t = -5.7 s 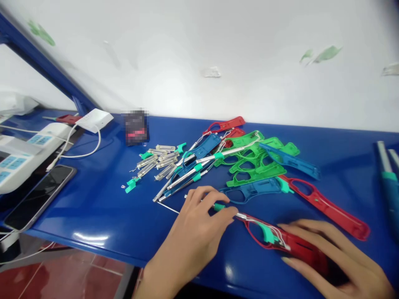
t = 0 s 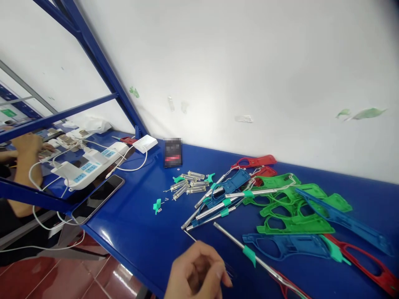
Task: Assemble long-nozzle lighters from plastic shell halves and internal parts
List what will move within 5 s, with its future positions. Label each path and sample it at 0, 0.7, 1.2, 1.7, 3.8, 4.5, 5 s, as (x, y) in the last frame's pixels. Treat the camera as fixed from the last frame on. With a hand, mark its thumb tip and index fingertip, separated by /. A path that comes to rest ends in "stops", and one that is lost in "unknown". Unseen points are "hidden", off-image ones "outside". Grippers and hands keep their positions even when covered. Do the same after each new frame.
red lighter shell half with metal nozzle and green trigger: (284, 282) (284, 282) (284, 282) (284, 282) (284, 282) outside outside
left hand: (223, 257)/(223, 267) (246, 289)/(255, 298) outside outside outside outside outside

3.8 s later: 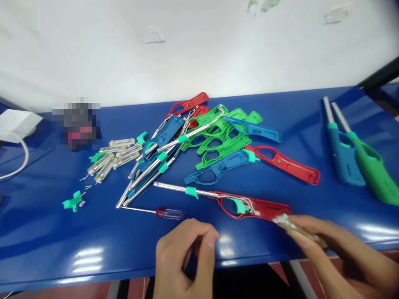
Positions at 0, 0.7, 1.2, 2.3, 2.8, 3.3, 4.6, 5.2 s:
red lighter shell half with metal nozzle and green trigger: (242, 206) (264, 209) (287, 207) (284, 205) (262, 209) (258, 209) (264, 213) (262, 213)
clear gas cartridge: hidden (281, 215) hidden hidden (283, 214) (279, 211) (275, 205) (276, 205)
left hand: (207, 230)/(215, 238) (240, 206)/(252, 205) (248, 203)/(259, 214) (258, 204)/(264, 220) (255, 204)/(260, 204) (252, 201)/(261, 204) (252, 204)/(270, 199) (252, 203)/(259, 202)

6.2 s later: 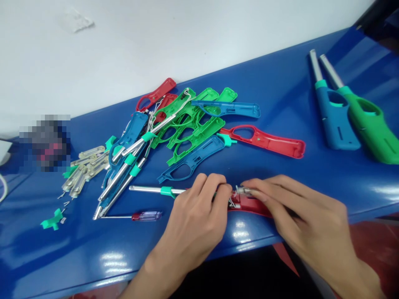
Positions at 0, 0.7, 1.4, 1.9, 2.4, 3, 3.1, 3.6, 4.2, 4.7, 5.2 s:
red lighter shell half with metal nozzle and green trigger: (233, 203) (232, 202) (232, 204) (233, 204) (231, 205) (234, 207) (233, 208) (229, 206) (228, 202) (226, 202) (222, 200)
left hand: (224, 193)/(230, 193) (223, 193)/(228, 191) (222, 192)/(229, 190) (221, 192)/(228, 191) (219, 195)/(229, 194) (221, 196)/(228, 197) (220, 195)/(227, 197) (223, 216)/(227, 189) (222, 210)/(227, 191) (224, 212)/(225, 198) (219, 211)/(230, 200)
right hand: (262, 192)/(247, 189) (259, 191)/(245, 187) (258, 193)/(243, 188) (258, 194)/(241, 188) (258, 191)/(244, 189) (257, 194)/(241, 190) (257, 195)/(240, 190) (257, 199)/(243, 192) (254, 198)/(242, 184) (255, 206)/(249, 196) (247, 215)/(238, 198)

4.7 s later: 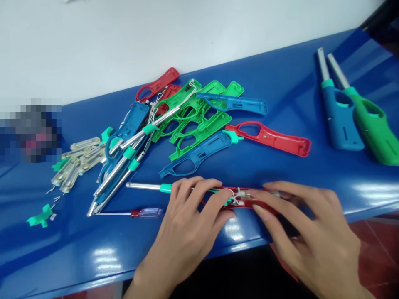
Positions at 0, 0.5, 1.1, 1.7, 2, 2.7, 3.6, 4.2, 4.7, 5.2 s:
red lighter shell half with metal nozzle and green trigger: (232, 199) (227, 198) (227, 198) (227, 198) (227, 198) (229, 199) (226, 198) (225, 198) (226, 196) (222, 201)
left hand: (229, 210)/(230, 195) (223, 209)/(236, 198) (220, 209)/(238, 202) (221, 207)/(238, 200) (220, 207)/(237, 201) (230, 209)/(233, 191) (219, 207)/(236, 199) (218, 207)/(236, 199) (223, 208)/(236, 198) (228, 219)/(229, 206)
right hand: (260, 204)/(255, 194) (251, 212)/(245, 195) (265, 208)/(255, 196) (272, 209)/(268, 197) (270, 212)/(269, 199) (270, 211)/(269, 199) (270, 209)/(274, 192) (268, 206)/(279, 196) (269, 206)/(270, 200) (292, 191)/(289, 182)

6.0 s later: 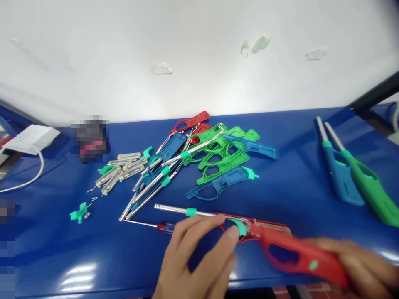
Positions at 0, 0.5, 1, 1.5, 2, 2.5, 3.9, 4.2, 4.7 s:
red lighter shell half with metal nozzle and green trigger: (242, 227) (242, 227) (240, 223) (238, 221) (240, 225) (241, 226) (240, 227) (241, 220) (240, 214)
red lighter cover shell half: hidden hidden (258, 232) (254, 229) (253, 227) (255, 226) (256, 225) (256, 221) (257, 219)

